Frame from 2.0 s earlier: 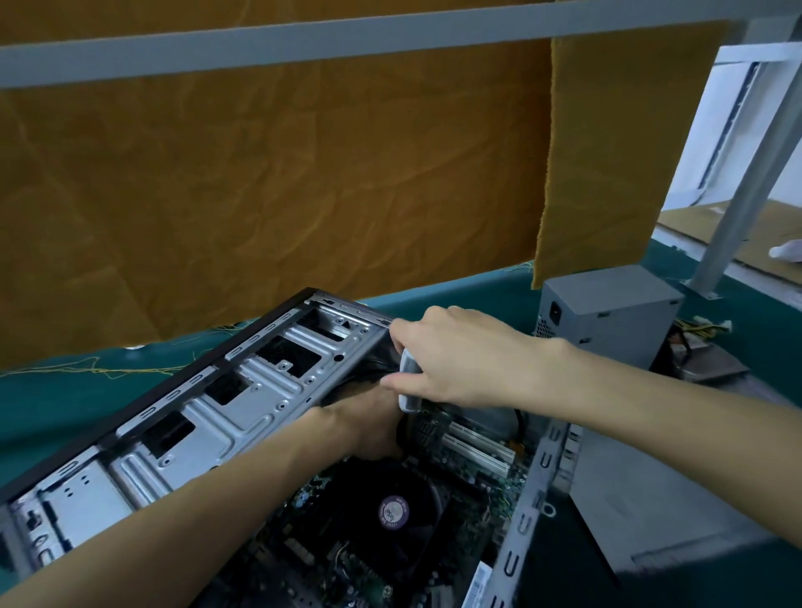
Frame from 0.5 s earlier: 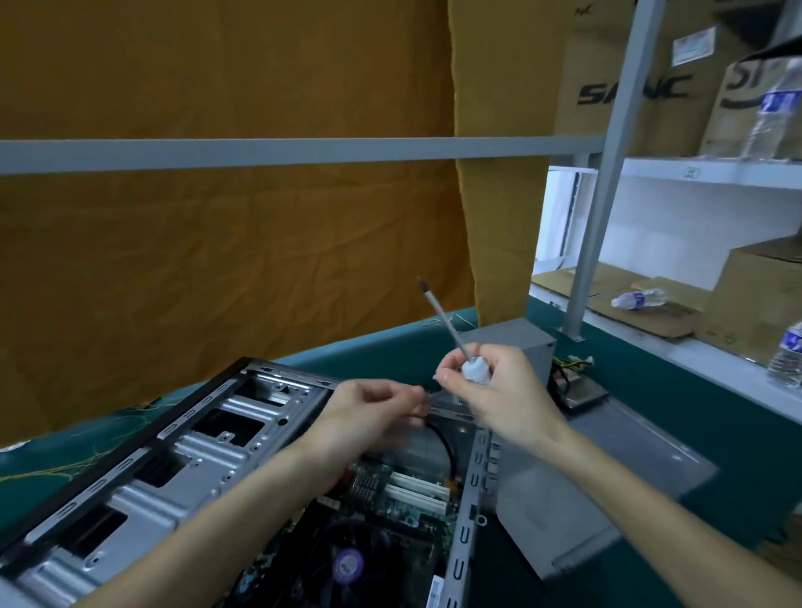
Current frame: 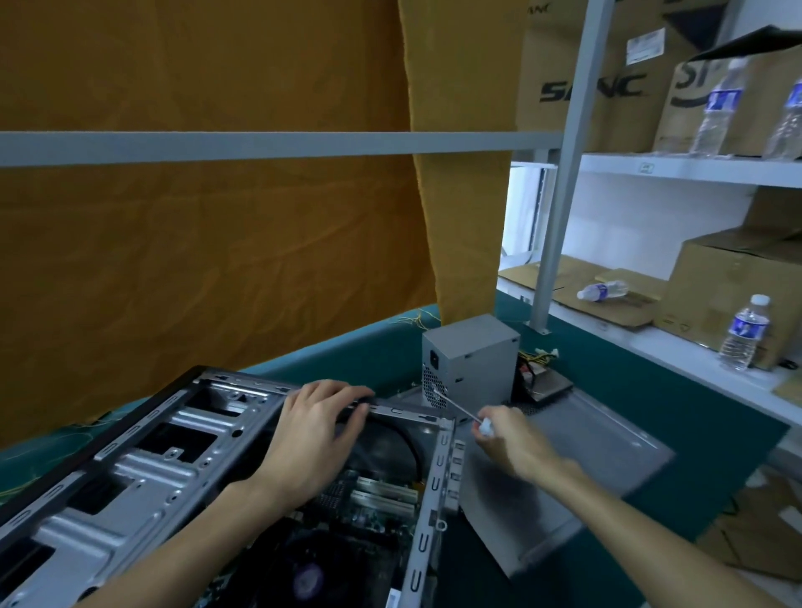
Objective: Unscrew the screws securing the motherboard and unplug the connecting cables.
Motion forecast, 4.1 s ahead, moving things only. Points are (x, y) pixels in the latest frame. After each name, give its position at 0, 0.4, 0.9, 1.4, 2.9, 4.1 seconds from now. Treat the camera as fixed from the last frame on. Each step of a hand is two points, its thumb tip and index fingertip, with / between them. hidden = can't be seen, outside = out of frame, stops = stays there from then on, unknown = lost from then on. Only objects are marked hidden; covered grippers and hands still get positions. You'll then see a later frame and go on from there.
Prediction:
grey and white screwdriver: (477, 421) (429, 406) (416, 400) (415, 394) (363, 411) (317, 420)
open desktop computer case: (251, 508) (257, 500) (205, 511) (190, 511) (178, 544) (210, 586)
left hand: (364, 402)/(373, 387) (364, 406)/(367, 391) (294, 409)/(298, 393) (295, 403)/(300, 394) (242, 396)/(243, 369) (280, 401)/(296, 391)
right hand: (480, 428)/(484, 442) (446, 434)/(447, 438) (428, 409)/(426, 416) (414, 403)/(415, 410) (337, 439)/(373, 399) (306, 440)/(307, 413)

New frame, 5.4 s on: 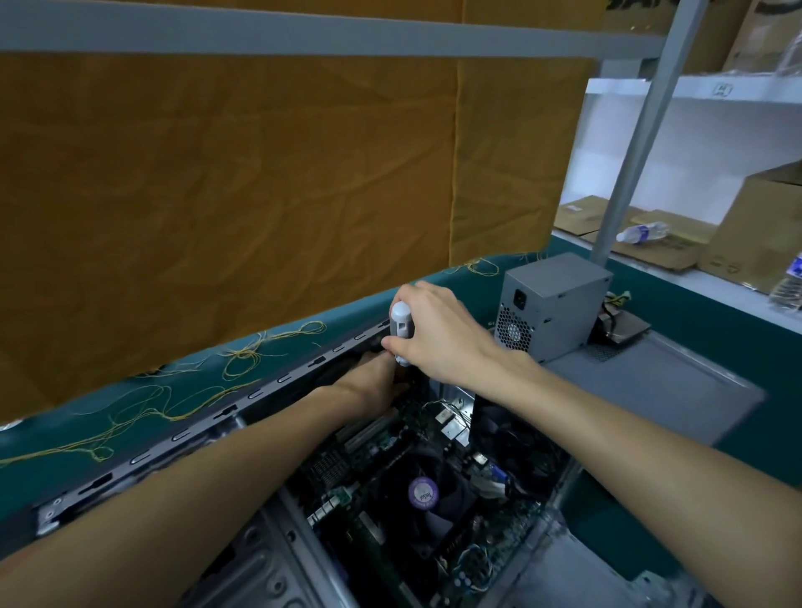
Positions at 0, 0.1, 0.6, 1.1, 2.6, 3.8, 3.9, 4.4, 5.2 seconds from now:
grey and white screwdriver: (401, 336) (400, 335) (401, 334) (403, 355) hidden (408, 352) (410, 351) (411, 363) (402, 354)
left hand: (405, 382)/(406, 365) (404, 382)/(406, 366) (404, 383)/(404, 376) (404, 385)/(401, 384) (408, 393)/(408, 371) (409, 393)/(409, 368) (406, 394)/(405, 371) (407, 399)/(413, 363) (399, 400)/(402, 382)
right hand: (381, 338)/(400, 321) (381, 338)/(400, 322) (382, 337)/(403, 321) (381, 320)/(407, 320) (370, 366)/(395, 319) (413, 344)/(402, 320) (407, 354)/(400, 320) (382, 343)/(397, 316) (408, 351)/(392, 325)

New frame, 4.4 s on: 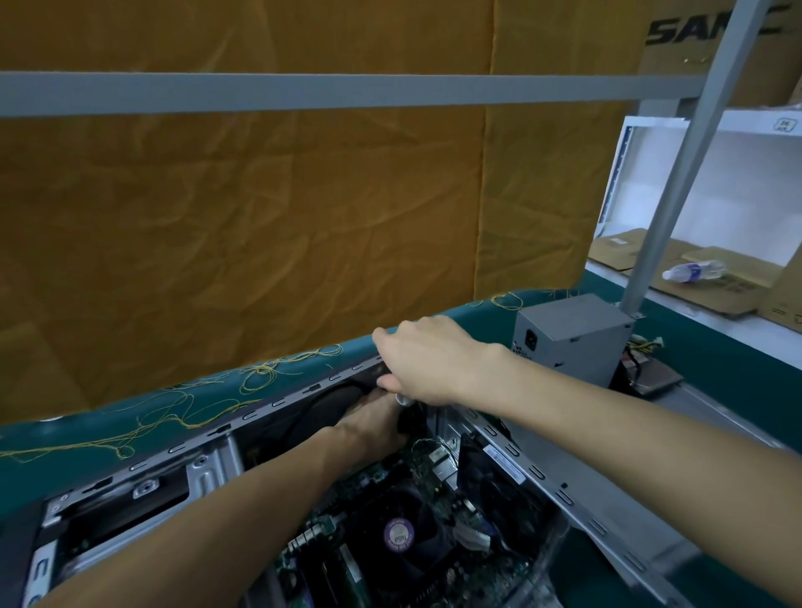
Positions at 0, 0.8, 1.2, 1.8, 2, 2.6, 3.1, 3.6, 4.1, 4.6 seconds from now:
grey and white screwdriver: (403, 399) (395, 389) (382, 374) (383, 377) (399, 391) (395, 380) (391, 369) (474, 311) (461, 318) (450, 337)
left hand: (406, 433)/(417, 395) (396, 433)/(402, 414) (397, 431)/(406, 408) (398, 432)/(407, 399) (402, 432)/(406, 398) (394, 434)/(405, 409) (407, 434)/(411, 402) (409, 428)/(408, 419) stops
right hand: (377, 376)/(394, 350) (402, 386)/(388, 360) (382, 386)/(378, 357) (385, 395)/(379, 353) (398, 380)/(393, 357) (376, 376)/(390, 341) (396, 365)/(390, 348) (483, 289)/(501, 299) (477, 319)/(473, 331) (466, 336)/(463, 351)

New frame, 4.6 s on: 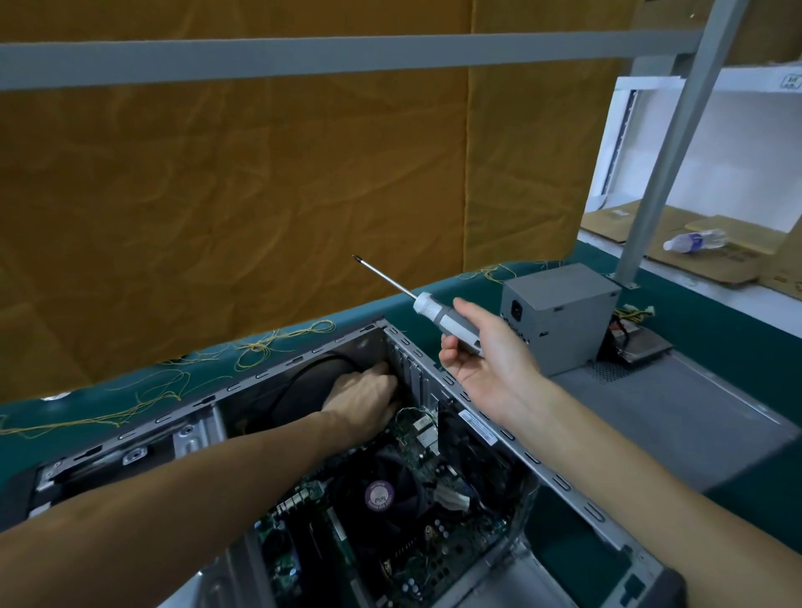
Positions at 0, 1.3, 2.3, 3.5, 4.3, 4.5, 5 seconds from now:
grey and white screwdriver: (429, 307) (435, 308) (460, 311) (500, 364) (465, 412) (453, 409) (393, 362)
open desktop computer case: (340, 508) (340, 508) (340, 508) (340, 508) (335, 495) (326, 499) (316, 490)
left hand: (400, 396)/(390, 392) (401, 396)/(388, 390) (398, 378)/(394, 390) (400, 349)/(406, 325) (338, 339)/(341, 319) (331, 341)/(331, 332) (264, 348)/(262, 342)
right hand: (445, 306)/(443, 320) (446, 304)/(429, 313) (424, 324)/(440, 324) (507, 375)/(510, 389) (439, 416)/(507, 430) (434, 407)/(497, 428) (378, 369)/(409, 354)

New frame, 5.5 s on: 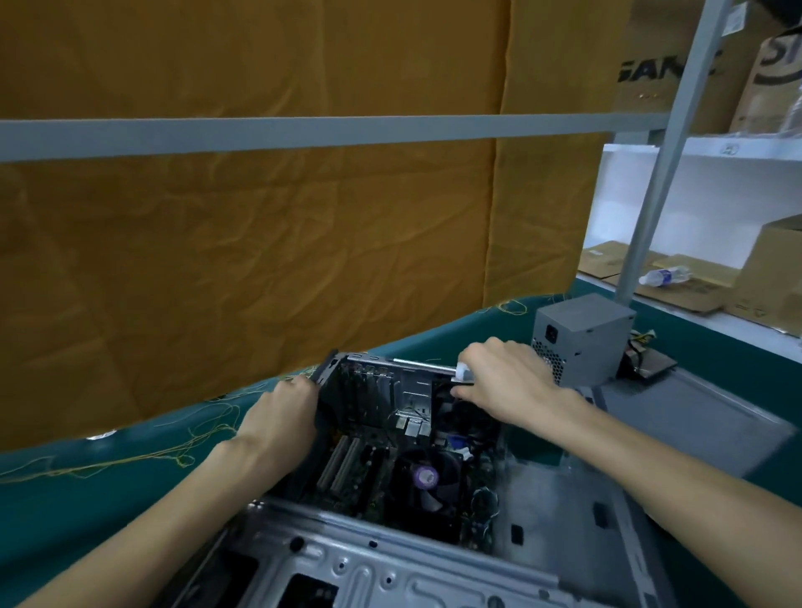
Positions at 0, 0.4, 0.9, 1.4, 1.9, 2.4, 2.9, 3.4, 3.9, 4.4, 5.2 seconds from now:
grey and white screwdriver: (454, 371) (429, 352) (417, 385) (395, 384) (397, 388) (397, 388) (389, 402) (386, 400) (386, 398) (379, 383) (375, 382)
left hand: (289, 410)/(301, 406) (382, 430)/(395, 431) (387, 454)/(407, 447) (384, 461)/(398, 435) (368, 474)/(396, 436) (365, 472)/(396, 435) (363, 474)/(396, 438) (363, 472)/(398, 443) (383, 434)/(382, 448) (377, 437)/(379, 439) (367, 435)/(383, 437)
right hand: (449, 385)/(477, 377) (427, 371)/(437, 352) (408, 393)/(429, 376) (399, 385)/(401, 371) (403, 390)/(405, 379) (403, 389)/(404, 375) (389, 381)/(396, 370) (387, 365)/(387, 364) (360, 365)/(381, 369) (371, 373)/(380, 358) (383, 371)/(367, 356)

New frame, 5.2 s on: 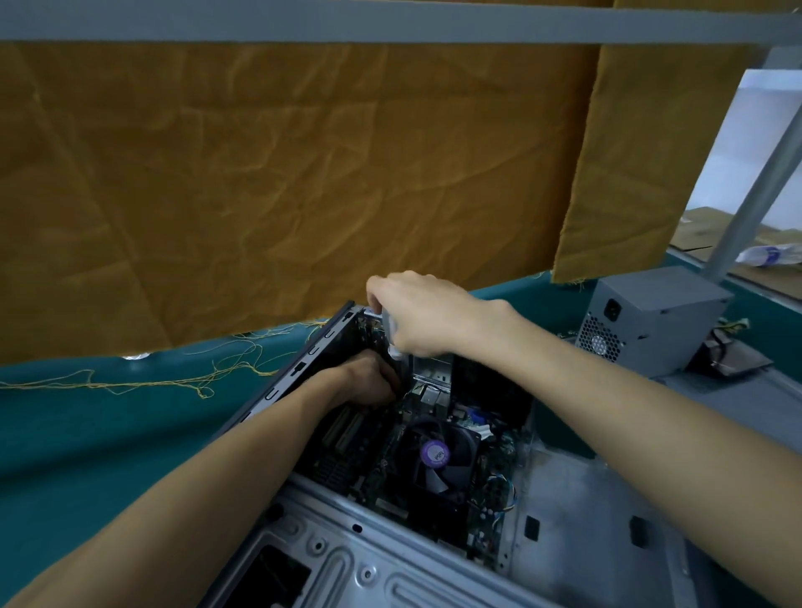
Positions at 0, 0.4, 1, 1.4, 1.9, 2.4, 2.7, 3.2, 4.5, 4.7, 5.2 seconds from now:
grey and white screwdriver: (392, 341) (398, 349) (399, 348) (396, 345) (403, 351) (398, 345) (395, 345) (401, 354) (398, 353) (395, 347) (475, 252)
left hand: (382, 394)/(400, 398) (382, 375)/(400, 390) (388, 384)/(398, 391) (382, 386)/(397, 393) (389, 393)/(399, 393) (389, 396)/(400, 397) (396, 401)/(398, 390) (399, 402)/(402, 396) (405, 400)/(396, 394) (405, 397)/(389, 389) (407, 392)/(397, 397)
right hand: (402, 330)/(386, 311) (407, 340)/(392, 321) (398, 341)/(397, 320) (400, 354)/(385, 319) (382, 330)/(396, 306) (410, 344)/(392, 318) (403, 335)/(387, 320) (385, 334)/(396, 305) (387, 333)/(386, 309) (406, 340)/(384, 332) (494, 245)/(493, 260)

